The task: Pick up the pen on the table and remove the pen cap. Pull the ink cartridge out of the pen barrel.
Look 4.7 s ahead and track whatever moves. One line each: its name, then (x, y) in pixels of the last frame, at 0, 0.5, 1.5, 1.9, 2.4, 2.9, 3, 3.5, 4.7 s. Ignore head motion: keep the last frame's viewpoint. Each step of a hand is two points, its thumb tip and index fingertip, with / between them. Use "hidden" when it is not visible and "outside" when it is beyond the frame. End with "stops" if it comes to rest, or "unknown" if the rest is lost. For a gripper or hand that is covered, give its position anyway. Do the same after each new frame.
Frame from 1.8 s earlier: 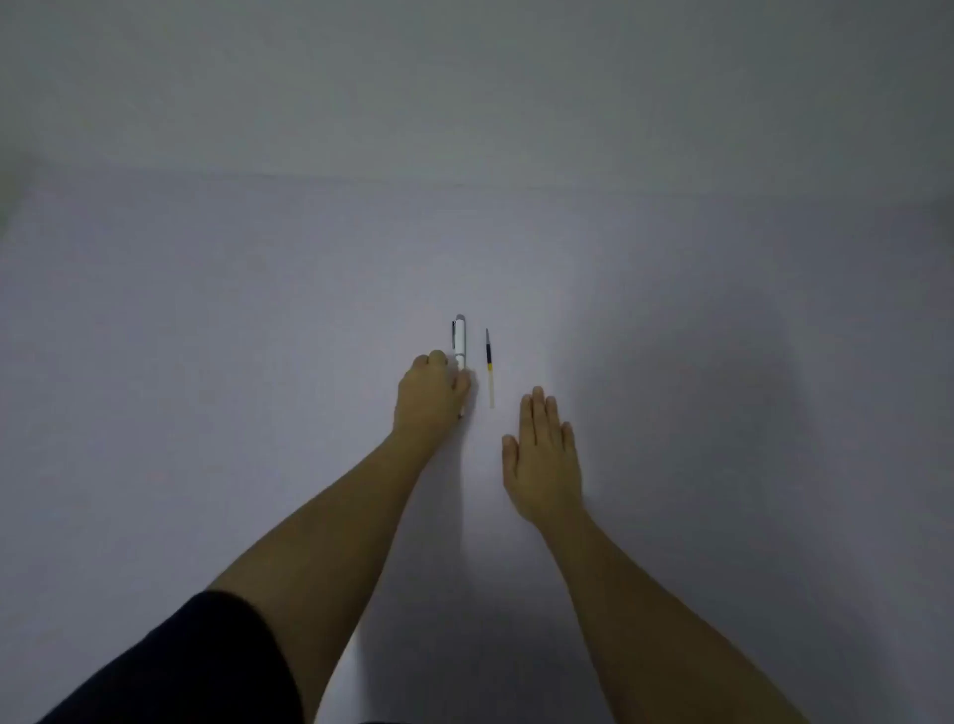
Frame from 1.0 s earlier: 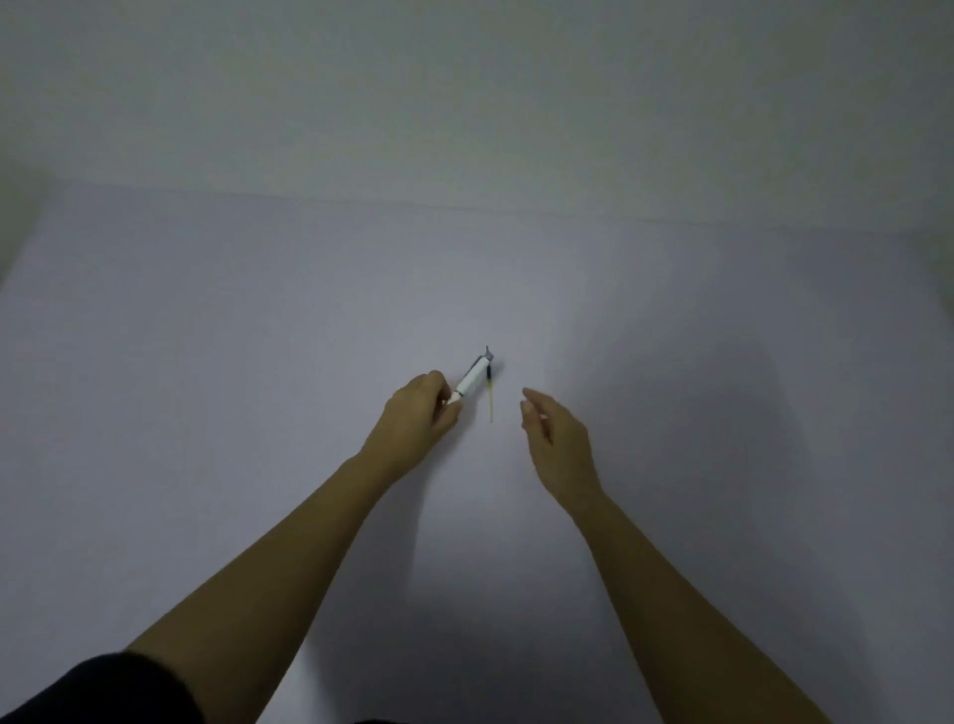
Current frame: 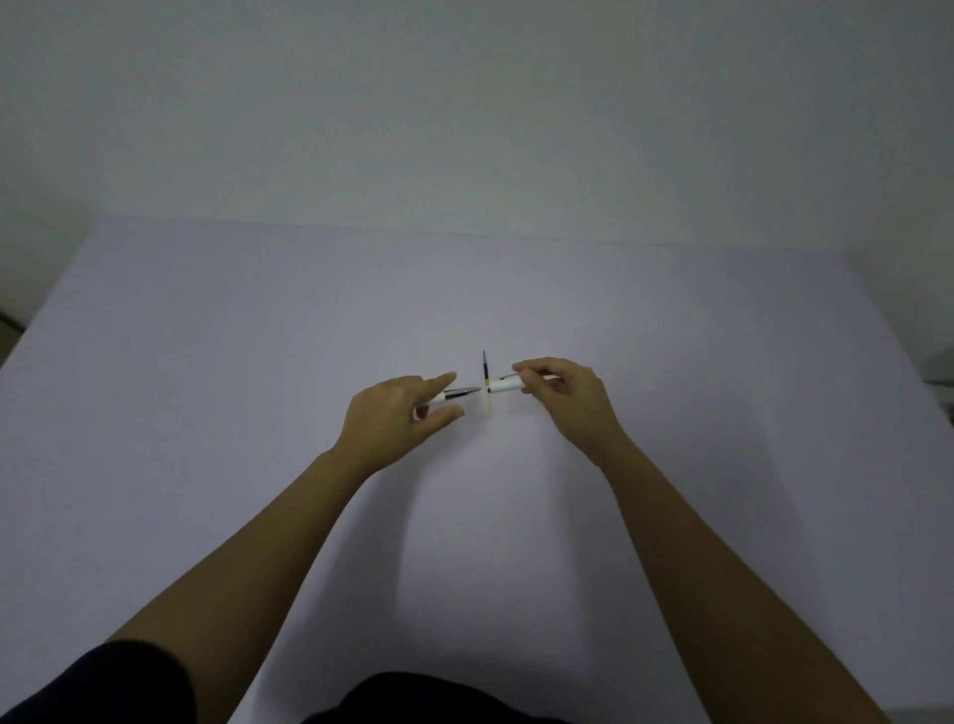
white pen barrel: (428, 402) (437, 394) (445, 381) (455, 381) (457, 375) (460, 375) (460, 374) (459, 369) (459, 365)
white pen cap with clip: (507, 384) (524, 422) stops
silver pen tip section: (462, 393) (470, 377) (485, 376) (491, 376) (505, 369) (500, 373) (509, 367) (501, 363) (506, 354)
left hand: (458, 404)/(455, 369) (460, 381)/(456, 363) (452, 383)/(457, 381) (460, 378)/(462, 386) (461, 375)/(462, 381) (464, 375)/(464, 383) (466, 372)/(465, 381) (463, 370)/(459, 382) (464, 364)/(460, 381)
right hand: (525, 373)/(515, 367) (526, 401)/(531, 403) (505, 348)/(495, 364) (495, 377)/(490, 375) (494, 374)/(492, 365) (496, 370)/(499, 370) (497, 377)/(499, 368) (499, 358)/(499, 358) (503, 355)/(500, 351)

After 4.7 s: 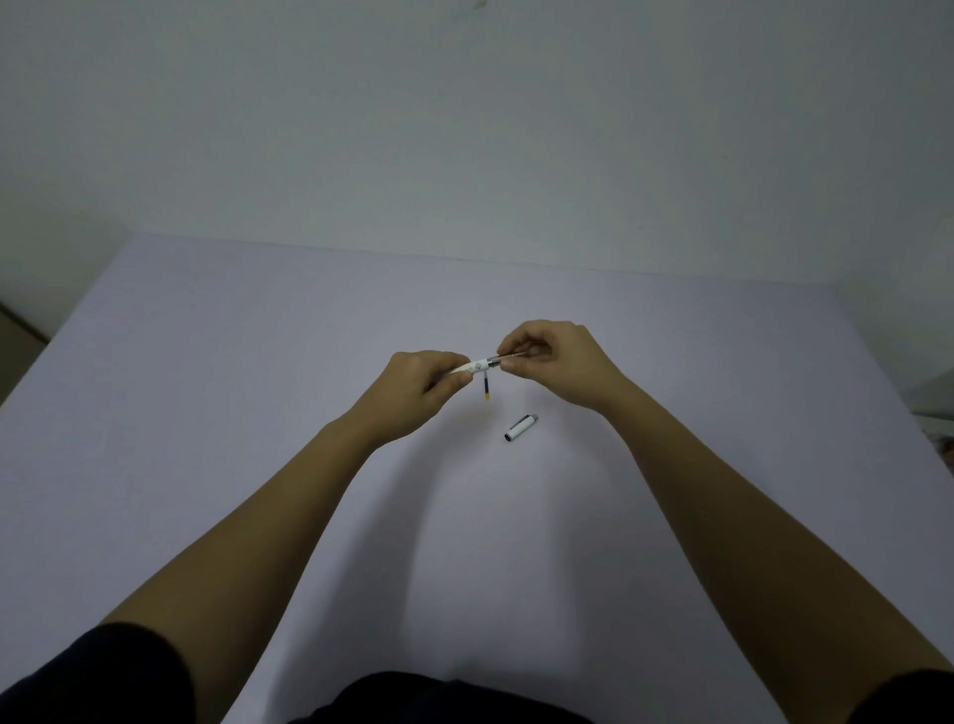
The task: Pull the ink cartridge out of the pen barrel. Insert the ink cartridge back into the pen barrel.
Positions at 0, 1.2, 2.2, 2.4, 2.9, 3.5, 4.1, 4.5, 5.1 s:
white pen barrel: (462, 370) (468, 366) (458, 388) (457, 383) (456, 386) (467, 381) (444, 391) (438, 359) (438, 361)
silver pen tip section: (505, 358) (496, 362) (530, 334) (536, 404) (534, 442) (533, 432) stops
white ink cartridge: hidden hidden (477, 349) (476, 338) (478, 336) (485, 339) (506, 355) (501, 378) (501, 383)
left hand: (466, 369)/(462, 385) (473, 363)/(466, 382) (469, 375)/(475, 379) (466, 366)/(471, 370) (466, 367)/(467, 375) (475, 366)/(477, 373) (454, 389)/(455, 393) (449, 355)/(448, 359) (448, 357)/(447, 361)
right hand: (503, 362)/(500, 356) (494, 349)/(497, 347) (537, 325)/(542, 318) (538, 394)/(543, 395) (539, 426)/(551, 433) (513, 355)/(507, 357) (514, 334)/(515, 329) (497, 360)/(505, 360) (480, 373)/(490, 371)

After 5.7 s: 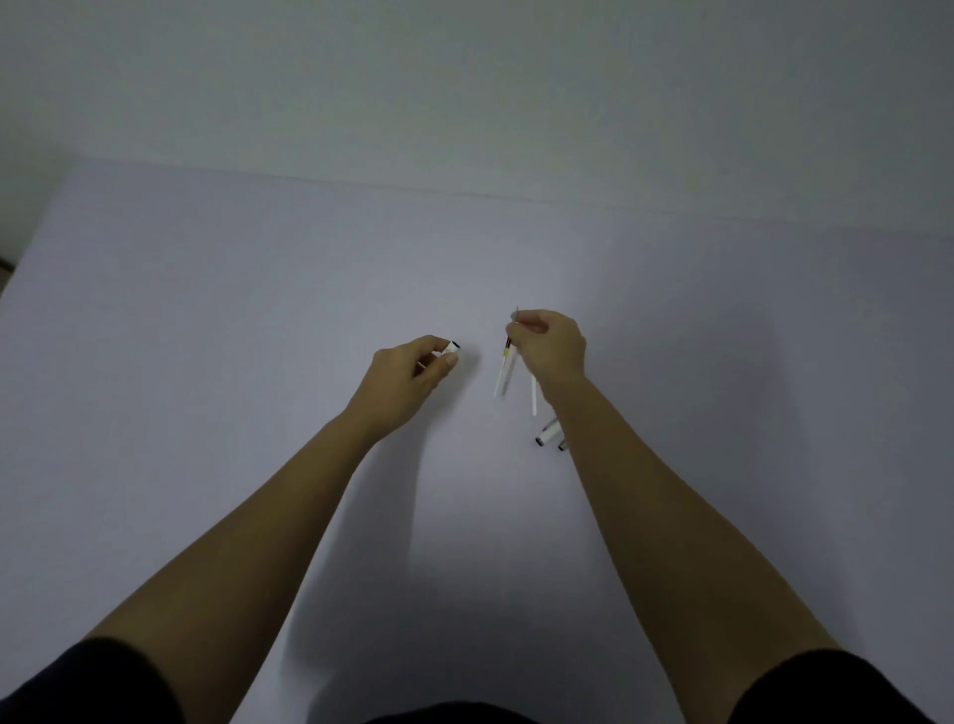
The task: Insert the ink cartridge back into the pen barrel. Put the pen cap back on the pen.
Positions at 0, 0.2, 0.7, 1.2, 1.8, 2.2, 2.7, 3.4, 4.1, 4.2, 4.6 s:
white pen barrel: (438, 355) (456, 360) (490, 380) (495, 380) (487, 368) (484, 364) (473, 369) stops
silver pen tip section: (563, 445) (563, 445) (563, 445) (563, 445) (563, 445) (575, 446) (587, 424) (580, 347) (556, 359) (551, 363) (538, 372)
black and yellow ink cartridge: (505, 352) (533, 332) (580, 350) (557, 368) (521, 362) (514, 356) (503, 360) (510, 378) stops
left hand: (451, 353)/(453, 351) (466, 358)/(473, 349) (496, 380)/(505, 376) (503, 379)/(515, 375) (498, 368)/(511, 362) (490, 362)/(502, 357) (483, 369)/(493, 367) (487, 378)/(495, 378) (491, 379)/(497, 376) (487, 379)/(496, 377) (481, 377)/(495, 376)
right hand: (513, 327)/(515, 319) (551, 309)/(556, 304) (607, 324)/(617, 318) (584, 341)/(592, 338) (601, 352)/(582, 367) (578, 432)/(596, 430) (586, 409)/(596, 397) (589, 338)/(600, 328) (561, 348)/(574, 339) (555, 353)/(569, 343) (539, 366)/(545, 356)

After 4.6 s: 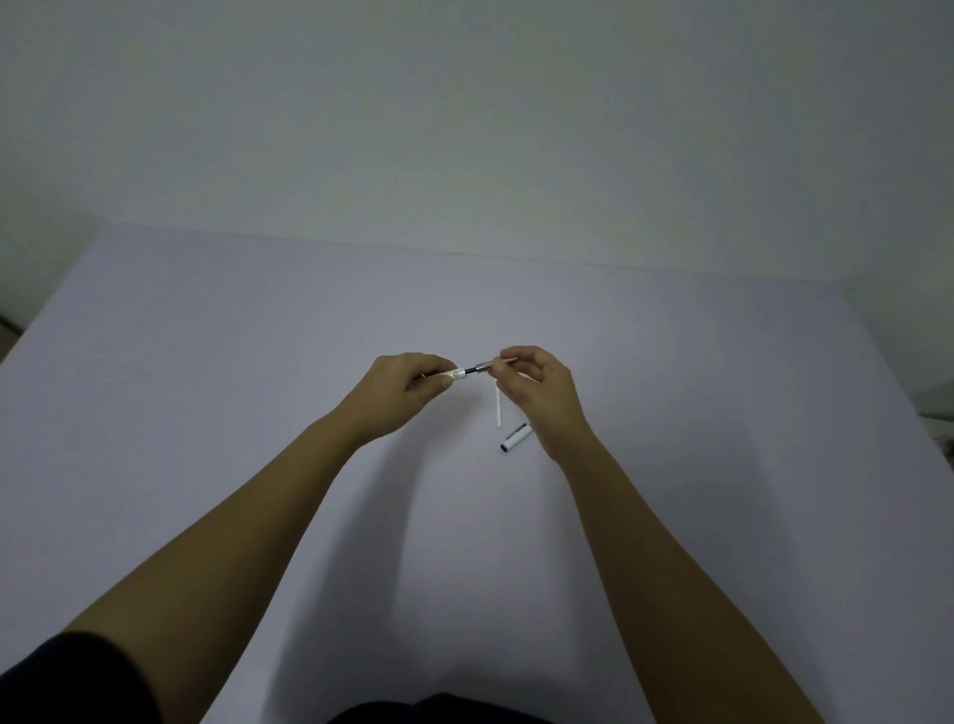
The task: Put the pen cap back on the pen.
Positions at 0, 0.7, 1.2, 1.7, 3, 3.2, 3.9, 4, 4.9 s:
right hand: (493, 364)/(497, 356) (485, 347)/(489, 353) (487, 345)/(486, 354) (489, 360)/(479, 347) (487, 363)/(485, 349) stops

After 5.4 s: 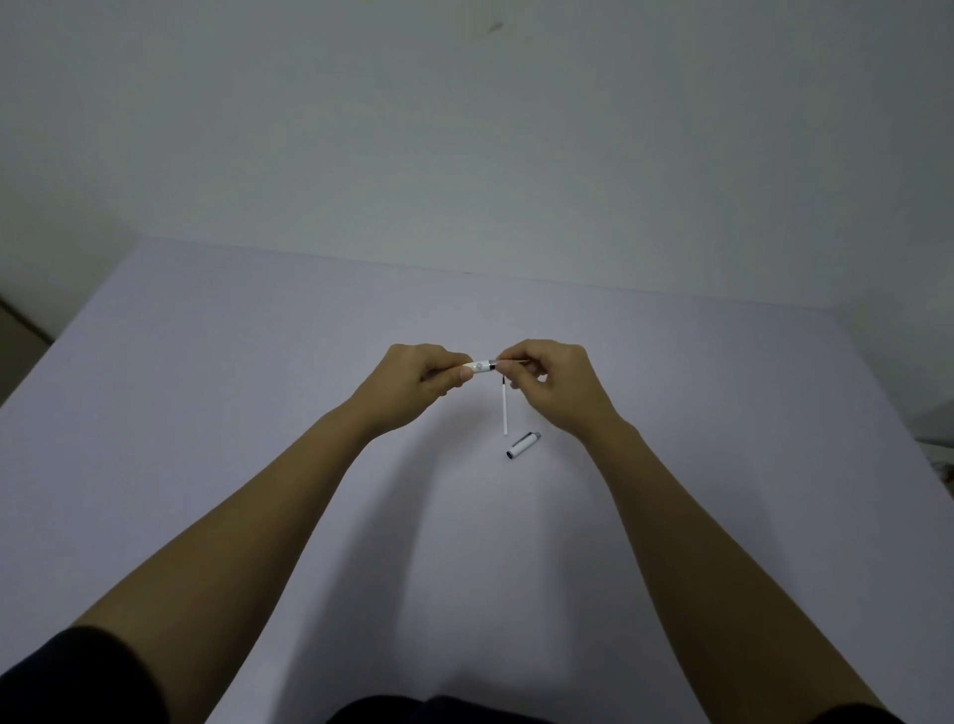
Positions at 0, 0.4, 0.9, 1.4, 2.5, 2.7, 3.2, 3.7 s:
white pen barrel: (465, 369) (463, 371) (457, 369) (449, 389) (454, 391) (453, 389) (461, 413) (466, 411)
white pen cap with clip: (523, 445) (523, 445) (523, 445) (529, 413) (496, 386) (492, 382) (485, 389) (473, 382)
silver pen tip section: (507, 363) (503, 364) (495, 359) (486, 386) hidden hidden hidden hidden
left hand: (467, 366)/(466, 382) (462, 370)/(463, 386) (456, 368)/(464, 374) (454, 386)/(458, 395) (457, 387)/(450, 404) (455, 384)/(447, 404) (463, 414)/(443, 433) (469, 407)/(456, 420)
right hand: (502, 362)/(496, 363) (493, 373)/(492, 352) (536, 434)/(525, 417) (532, 428)/(534, 413) (509, 391)/(500, 378) (504, 385)/(493, 373) (519, 388)/(522, 360) (521, 452)/(540, 425)

